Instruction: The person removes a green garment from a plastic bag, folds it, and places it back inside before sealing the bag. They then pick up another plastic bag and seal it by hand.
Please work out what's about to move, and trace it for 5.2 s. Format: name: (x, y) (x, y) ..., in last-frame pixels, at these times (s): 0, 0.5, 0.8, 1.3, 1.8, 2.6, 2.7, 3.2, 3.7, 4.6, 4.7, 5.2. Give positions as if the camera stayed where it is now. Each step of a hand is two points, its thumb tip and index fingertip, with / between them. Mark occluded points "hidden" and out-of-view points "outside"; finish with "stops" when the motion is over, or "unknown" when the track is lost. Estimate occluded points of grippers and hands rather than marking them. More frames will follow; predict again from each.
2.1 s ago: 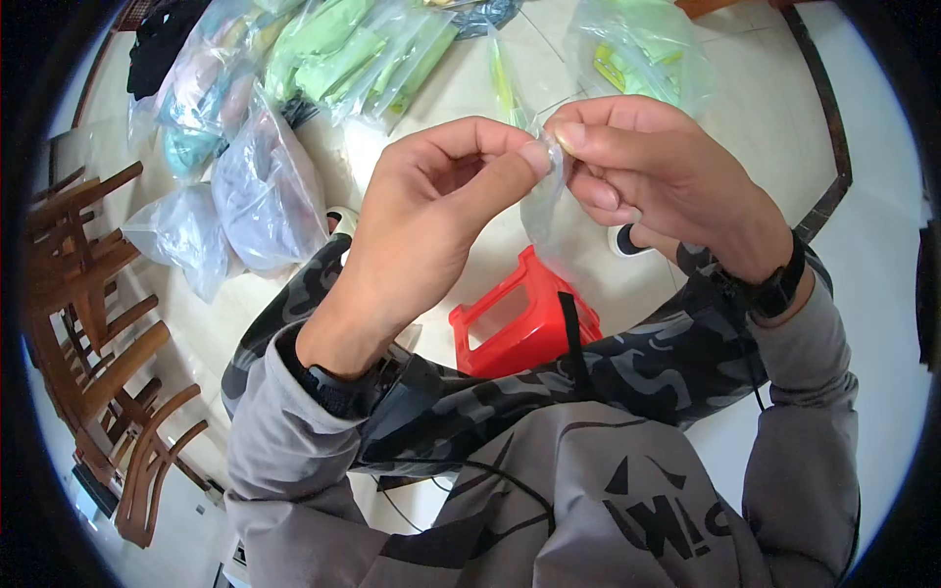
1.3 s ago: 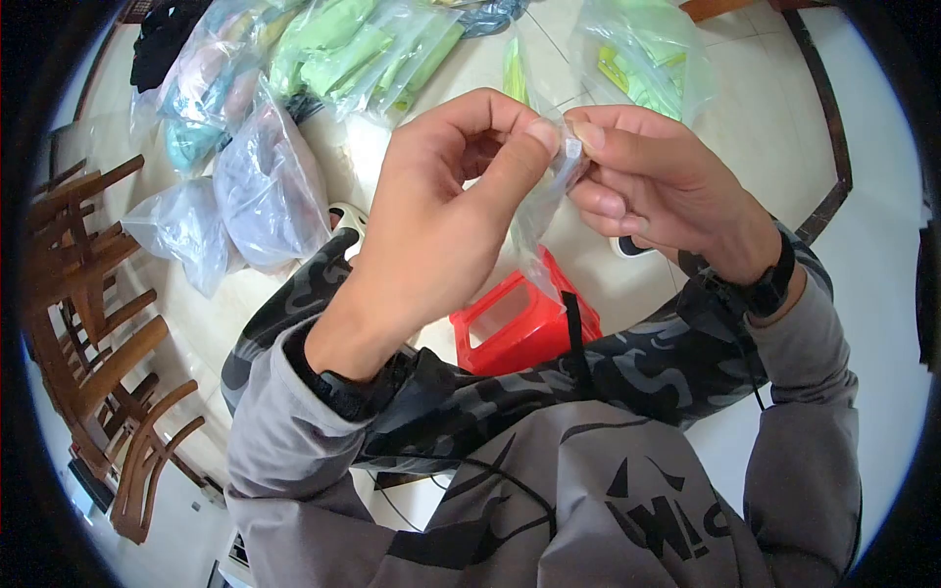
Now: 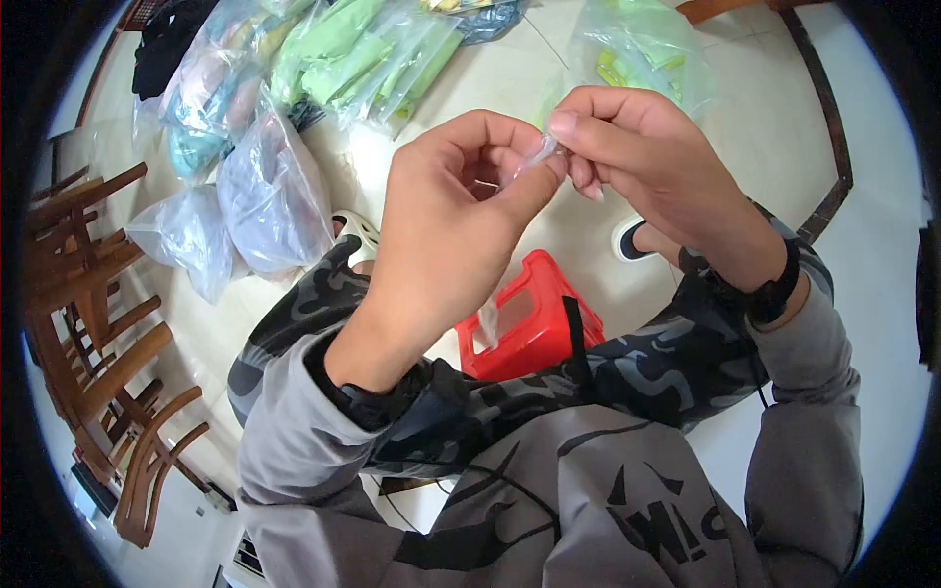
clear plastic bag containing a green garment: (541, 153) (542, 173) (516, 239) (547, 217) (557, 276) (592, 256) (585, 256) (570, 261) (577, 260) (568, 252) (569, 253) (573, 232)
left hand: (563, 174)/(548, 160) (545, 184)/(549, 174) (545, 194)/(557, 189) (559, 229)/(570, 210) (574, 235)/(586, 228) (574, 231)/(594, 237) (568, 231)/(589, 238) (559, 233)/(570, 236) (566, 241)/(560, 230) (582, 259)/(571, 244) (581, 262)/(570, 243) (574, 241)/(553, 208)
right hand: (563, 124)/(547, 151) (567, 140)/(542, 169) (558, 153)/(542, 171) (577, 187)/(543, 210) (592, 204)/(566, 216) (620, 213)/(575, 236) (614, 215)/(576, 239) (610, 225)/(584, 250) (596, 229)/(592, 261) (609, 229)/(592, 254) (612, 230)/(589, 251) (622, 211)/(591, 231)

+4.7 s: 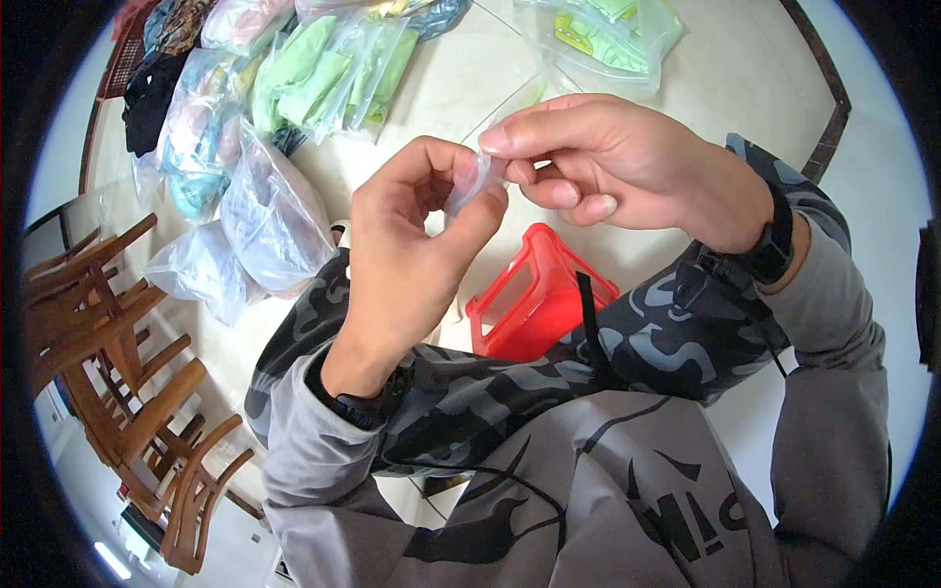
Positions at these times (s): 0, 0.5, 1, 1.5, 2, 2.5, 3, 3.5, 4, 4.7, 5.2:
clear plastic bag containing a green garment: (473, 179) (464, 154) (497, 178) (492, 181) (475, 177) (480, 201) (514, 213) (515, 214) (511, 212) (518, 205) (503, 197)
left hand: (499, 189)/(485, 175) (477, 167)/(444, 139) (502, 196)/(505, 178) (488, 194)/(502, 173) (479, 188)/(494, 173) (501, 207)/(482, 204) (492, 208)/(521, 201) (494, 205)/(527, 196) (482, 192)/(518, 182) (474, 181)/(522, 166) (453, 179)/(496, 157)
right hand: (496, 137)/(488, 169) (499, 114)/(482, 148) (496, 149)/(499, 177) (502, 148)/(494, 181) (487, 151)/(474, 181) (490, 178)/(497, 205) (505, 184)/(514, 202) (500, 181)/(516, 199) (497, 170)/(513, 186) (496, 149)/(496, 184) (490, 140)/(480, 175)

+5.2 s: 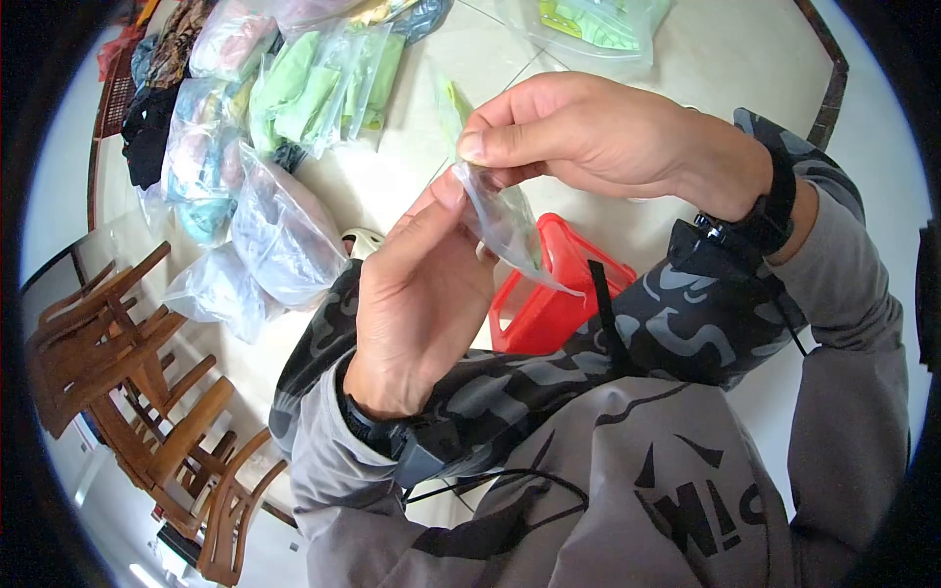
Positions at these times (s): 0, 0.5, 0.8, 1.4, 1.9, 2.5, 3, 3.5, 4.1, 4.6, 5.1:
clear plastic bag containing a green garment: (488, 200) (475, 207) (465, 212) (472, 216) (467, 205) (473, 220) (466, 215) (477, 220) (495, 257) (508, 239) (513, 245)
left hand: (434, 189)/(477, 159) (431, 184)/(478, 180) (427, 188)/(463, 185) (424, 179)/(442, 165) (427, 178)/(435, 173) (431, 189)/(451, 190) (442, 188)/(453, 177) (450, 215)/(457, 184) (442, 229)/(485, 218) (482, 235)/(495, 209) (495, 237)/(490, 216)
right hand: (467, 144)/(464, 180) (467, 159)/(468, 192) (464, 161)/(458, 189) (471, 184)/(460, 170) (472, 180)/(472, 178) (476, 202)/(483, 185) (479, 188)/(475, 178) (486, 199)/(489, 183) (492, 239)/(497, 202) (494, 220)/(491, 211) (489, 210)/(499, 230)

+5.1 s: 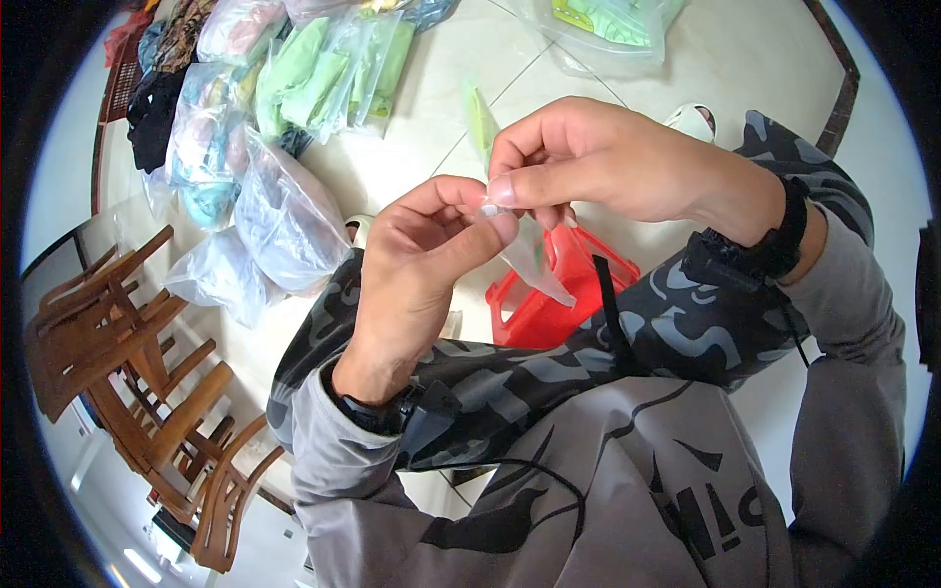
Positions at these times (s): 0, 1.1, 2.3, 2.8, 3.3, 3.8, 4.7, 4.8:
clear plastic bag containing a green garment: (520, 232) (503, 222) (517, 211) (516, 212) (508, 204) stops
left hand: (502, 224)/(498, 203) (480, 224)/(474, 182) (512, 226)/(486, 181) (496, 226)/(479, 189) (484, 202)/(487, 186) (466, 188)/(500, 196) (474, 179)/(497, 191) (466, 177)/(484, 188)
right hand: (497, 195)/(507, 217) (500, 200)/(499, 216) (499, 187)/(511, 212) (499, 190)/(518, 217) (491, 165)/(499, 208) (490, 172)/(508, 213) (494, 190)/(494, 212) (492, 181)/(490, 203)

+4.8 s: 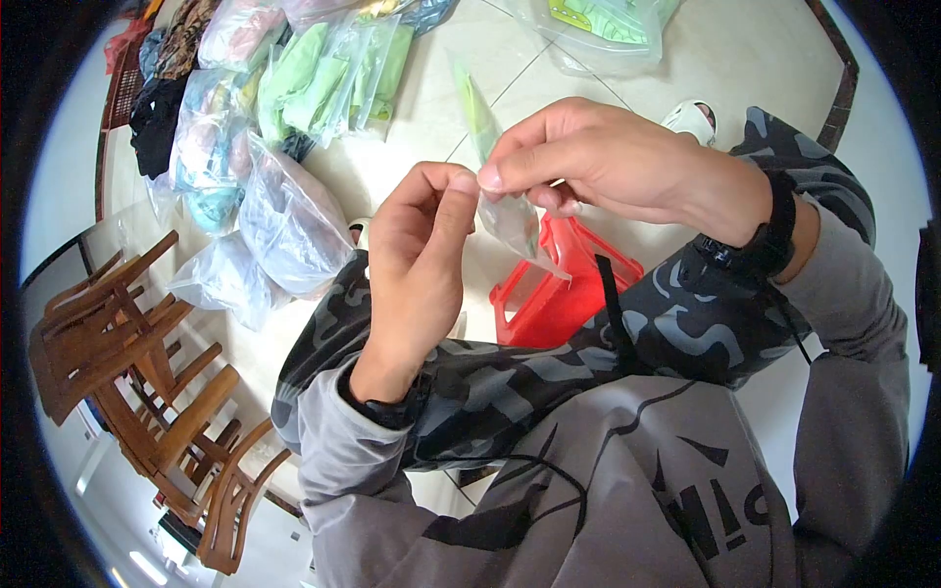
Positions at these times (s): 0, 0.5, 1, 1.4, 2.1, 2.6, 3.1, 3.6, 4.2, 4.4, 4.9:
clear plastic bag containing a green garment: (500, 207) (494, 186) (493, 185) (484, 179) (476, 176) (474, 186) (472, 190) (479, 197) (489, 200) (480, 190) (473, 186)
left hand: (461, 177)/(480, 187) (469, 194)/(460, 178) (470, 188)/(460, 171) (452, 176)/(440, 165) (445, 170)/(433, 159) (440, 170)/(431, 161) (441, 170)/(431, 158) (433, 175)/(428, 166) (435, 178)/(432, 165) (444, 177)/(435, 162) (441, 173)/(435, 166)
right hand: (486, 180)/(485, 202) (479, 150)/(472, 170) (483, 152)/(476, 170) (475, 147)/(470, 148) (466, 144)/(462, 145) (459, 151)/(455, 152) (463, 152)/(458, 153) (449, 164)/(446, 167) (446, 168)/(447, 170) (451, 157)/(446, 167) (443, 151)/(443, 164)

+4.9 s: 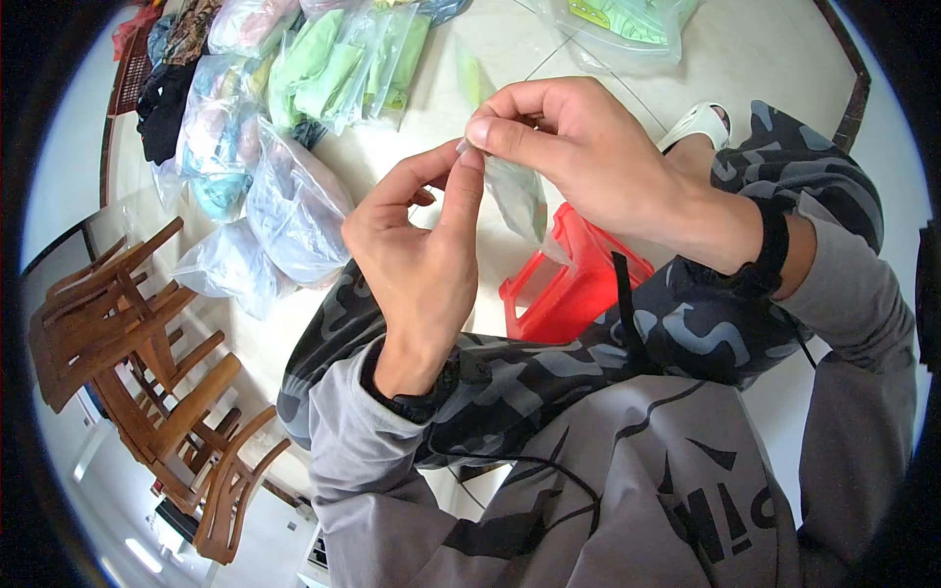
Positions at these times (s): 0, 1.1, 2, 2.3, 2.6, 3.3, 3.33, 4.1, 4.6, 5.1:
clear plastic bag containing a green garment: (503, 173) (481, 175) (499, 178) (496, 176) (502, 177) (490, 171) (490, 171) (500, 176) (498, 176) (506, 169)
left hand: (471, 158)/(463, 152) (449, 147)/(440, 134) (466, 163)/(457, 145) (460, 151)/(448, 138) (456, 145)/(452, 134) (452, 145)/(447, 143) (452, 146)/(448, 146) (475, 163)/(471, 162) (472, 163)/(461, 154) (467, 150)/(450, 146)
right hand: (475, 136)/(472, 150) (481, 145)/(455, 139) (472, 140)/(465, 150) (469, 136)/(462, 144) (474, 141)/(466, 142) (465, 133)/(468, 137) (464, 134)/(466, 139) (483, 138)/(473, 140) (496, 146)/(492, 123) (504, 134)/(499, 117)

